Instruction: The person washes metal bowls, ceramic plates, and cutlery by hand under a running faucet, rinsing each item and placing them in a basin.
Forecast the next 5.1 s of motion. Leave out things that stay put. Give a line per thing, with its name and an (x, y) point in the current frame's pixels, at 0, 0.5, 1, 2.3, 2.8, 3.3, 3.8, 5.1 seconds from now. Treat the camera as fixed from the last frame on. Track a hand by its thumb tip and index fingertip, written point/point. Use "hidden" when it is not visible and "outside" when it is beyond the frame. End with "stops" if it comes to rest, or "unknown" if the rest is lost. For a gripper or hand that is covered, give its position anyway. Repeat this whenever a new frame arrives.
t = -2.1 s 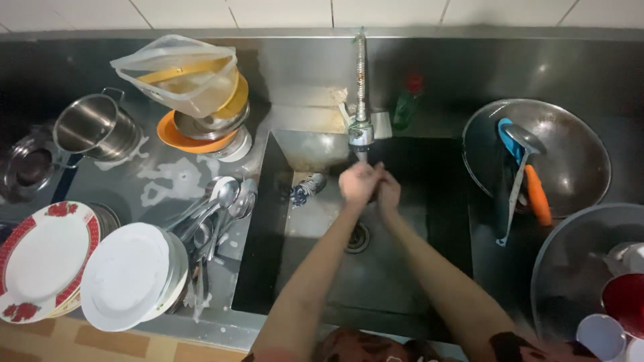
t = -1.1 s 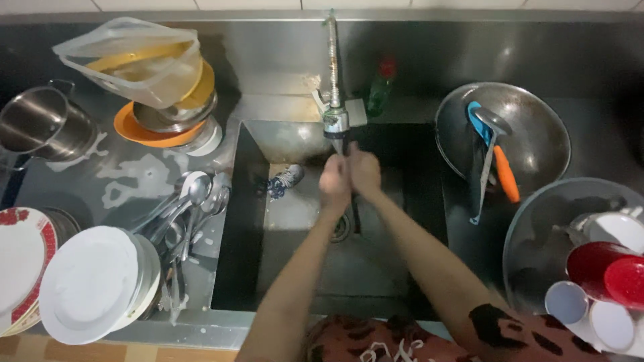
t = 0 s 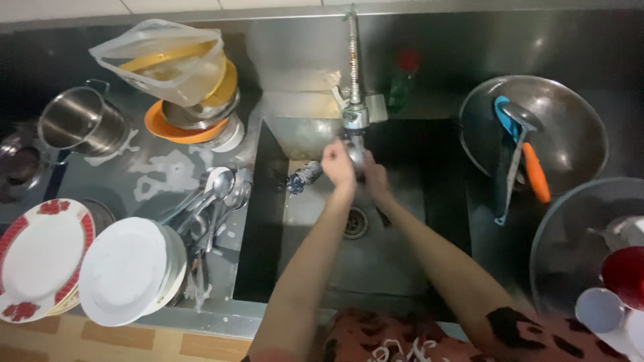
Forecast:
all-steel ladle: (366, 183) (369, 182) (365, 180) (362, 201) (373, 187) (352, 182) (360, 181) (365, 176)
left hand: (338, 139)/(344, 146) (378, 141)/(373, 148) (369, 144)/(366, 147) (380, 152)/(378, 159) (386, 150)/(378, 153) (343, 147)/(345, 153) (343, 146)/(341, 143) (322, 157)/(332, 154)
right hand: (368, 153)/(358, 172) (378, 153)/(378, 146) (384, 153)/(374, 160) (372, 171)/(353, 178) (387, 159)/(376, 158) (362, 152)/(356, 167) (373, 171)/(360, 182) (374, 194)/(372, 185)

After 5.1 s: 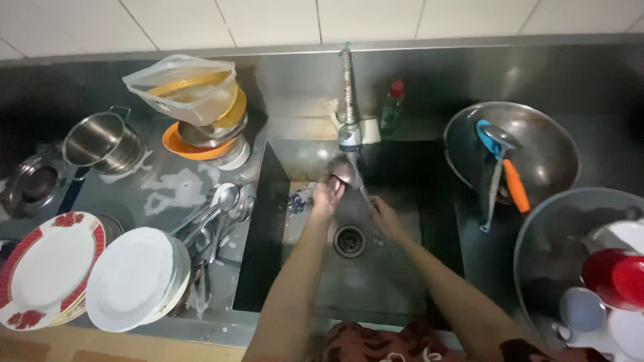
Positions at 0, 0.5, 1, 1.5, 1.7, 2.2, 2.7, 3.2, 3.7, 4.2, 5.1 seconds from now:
all-steel ladle: (363, 193) (378, 245) (360, 242) (415, 274) (474, 242) (477, 173) (497, 190) (480, 178) stops
left hand: (323, 174)/(332, 171) (369, 208)/(381, 215) (352, 210)/(358, 208) (384, 217)/(393, 212) (425, 196)/(430, 193) (467, 200)/(472, 182) (455, 210)/(462, 193) (285, 245)/(286, 233) (239, 285)/(242, 251) (240, 244)/(242, 228) (235, 238)/(235, 222)
right hand: (371, 208)/(369, 200) (367, 233)/(366, 238) (357, 253)/(357, 231) (410, 276)/(405, 257) (470, 241)/(470, 219) (465, 182)/(465, 178) (455, 197)/(465, 188) (312, 232)/(299, 228) (247, 234)/(245, 232) (254, 211)/(262, 204) (263, 191)/(265, 189)

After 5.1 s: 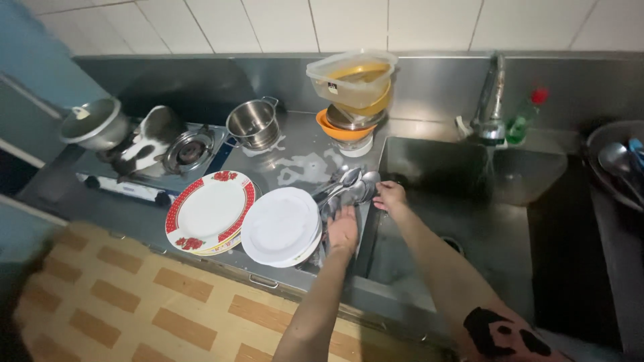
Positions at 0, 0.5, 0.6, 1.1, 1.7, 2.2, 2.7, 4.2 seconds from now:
ladle with brown wooden handle: (354, 200) (366, 205) (371, 209) (372, 211) (439, 218) (474, 207) (487, 211) (479, 182)
left hand: (350, 220)/(350, 206) (352, 210)/(350, 206) (347, 213)/(346, 210) (347, 214)/(346, 210) (361, 226)/(347, 205) (410, 209)/(408, 196) (486, 177)/(473, 171) (475, 168)/(473, 173)
right hand: (378, 183)/(378, 182) (395, 191)/(394, 192) (402, 194)/(400, 195) (378, 205)/(373, 206) (432, 195)/(430, 194) (461, 179)/(456, 185) (473, 187)/(473, 185) (485, 161)/(482, 167)

